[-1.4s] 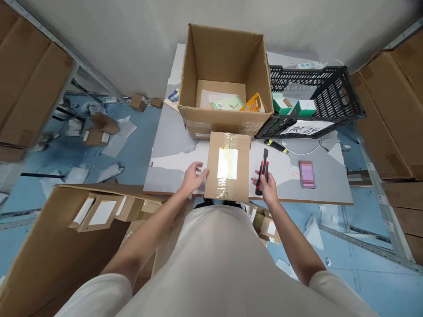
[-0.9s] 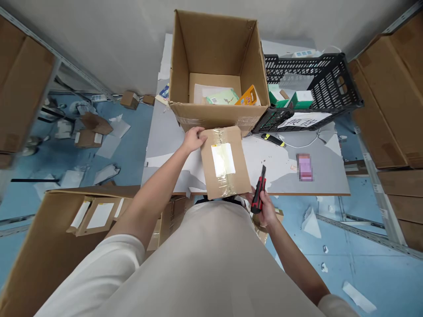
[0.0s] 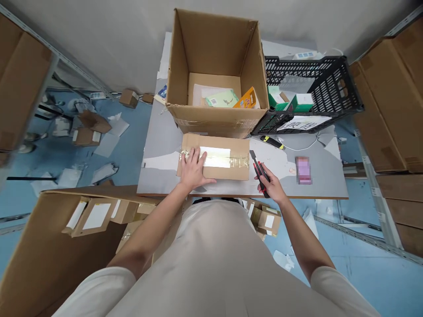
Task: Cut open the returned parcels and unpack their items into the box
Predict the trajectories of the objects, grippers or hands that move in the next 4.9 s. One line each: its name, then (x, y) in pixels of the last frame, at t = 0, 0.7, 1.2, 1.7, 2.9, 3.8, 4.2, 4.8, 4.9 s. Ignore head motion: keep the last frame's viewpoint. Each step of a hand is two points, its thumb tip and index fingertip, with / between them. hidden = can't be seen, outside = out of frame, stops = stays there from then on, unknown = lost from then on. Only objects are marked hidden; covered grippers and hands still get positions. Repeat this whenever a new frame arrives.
red and black utility knife: (260, 174) (263, 173) (275, 188) (258, 170) (262, 177) (216, 158) (203, 157) (207, 154) (204, 155)
left hand: (215, 180)/(206, 153) (216, 179)/(207, 152) (215, 181)/(205, 152) (190, 176)/(186, 168) (190, 182)/(190, 180) (202, 174)/(204, 169) stops
right hand: (261, 176)/(263, 164) (262, 176)/(258, 163) (271, 191)/(269, 181) (256, 174)/(255, 171) (260, 179)/(259, 178) (222, 163)/(218, 154) (212, 157)/(197, 152) (217, 158)/(205, 148) (214, 158)/(201, 148)

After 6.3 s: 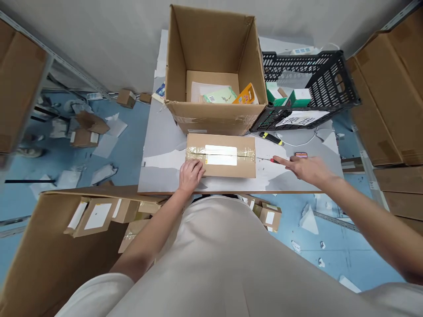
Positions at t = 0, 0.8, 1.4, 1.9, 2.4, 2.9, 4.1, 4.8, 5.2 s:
red and black utility knife: (276, 161) (265, 172) (265, 170) (266, 170) (270, 169) (268, 172) hidden (250, 189) (264, 156)
right hand: (288, 164)/(275, 156) (266, 173)/(267, 161) (266, 171)/(268, 159) (266, 170)/(265, 158) (269, 170)/(265, 157) (266, 175)/(262, 162) unknown

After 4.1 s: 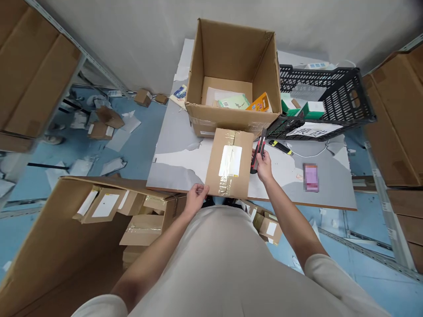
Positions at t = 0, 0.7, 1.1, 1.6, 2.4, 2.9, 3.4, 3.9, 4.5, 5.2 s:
red and black utility knife: hidden (260, 193) (275, 162) (278, 169) (279, 175) (282, 172) (279, 183) (279, 196) (268, 175) (261, 178)
left hand: (207, 186)/(203, 190) (224, 140)/(219, 129) (203, 166)/(195, 164) (214, 171)/(214, 157) (229, 182)/(224, 157) unknown

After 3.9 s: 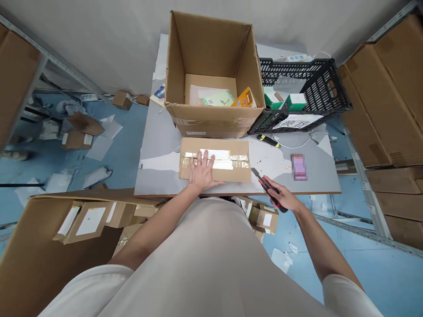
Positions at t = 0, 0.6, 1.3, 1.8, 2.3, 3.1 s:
red and black utility knife: (270, 190) (258, 169) (250, 175) stops
right hand: (268, 190)/(265, 176) (255, 178)/(257, 166) (234, 150)/(231, 143) (235, 150)/(228, 146) (238, 182)/(231, 180) (236, 177)/(237, 171)

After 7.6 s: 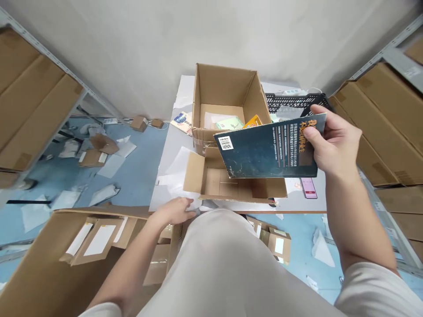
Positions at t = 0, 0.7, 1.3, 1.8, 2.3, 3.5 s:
dark paperback book: (271, 148) (249, 139) (243, 154) (268, 168) (240, 159) (235, 159)
left hand: (203, 204)/(201, 190) (217, 167)/(216, 156) (222, 182)/(221, 171) (238, 189)/(244, 185) (214, 186)/(215, 179) (212, 187)/(213, 181)
right hand: (304, 130)/(313, 107) (322, 124)/(278, 128) (269, 151)/(266, 144) (284, 128)/(275, 118) (270, 126)/(269, 121) (261, 136)/(261, 134)

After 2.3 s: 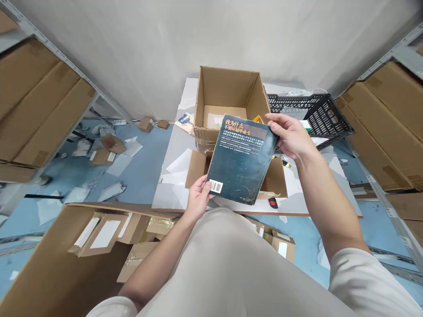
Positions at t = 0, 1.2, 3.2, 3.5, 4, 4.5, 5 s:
small taped cardboard parcel: (235, 179) (235, 179) (236, 180) (236, 180) (233, 173) (295, 188) outside
dark paperback book: (241, 159) (236, 159) (226, 123) stops
white foam wrapping sheet: (177, 171) (177, 171) hidden hidden (195, 183) (248, 200) (349, 272)
right hand: (267, 124)/(266, 119) (258, 134)/(259, 132) (255, 203)/(257, 201) (250, 203)/(252, 198) (250, 200)/(250, 197) (304, 245)/(303, 236) outside

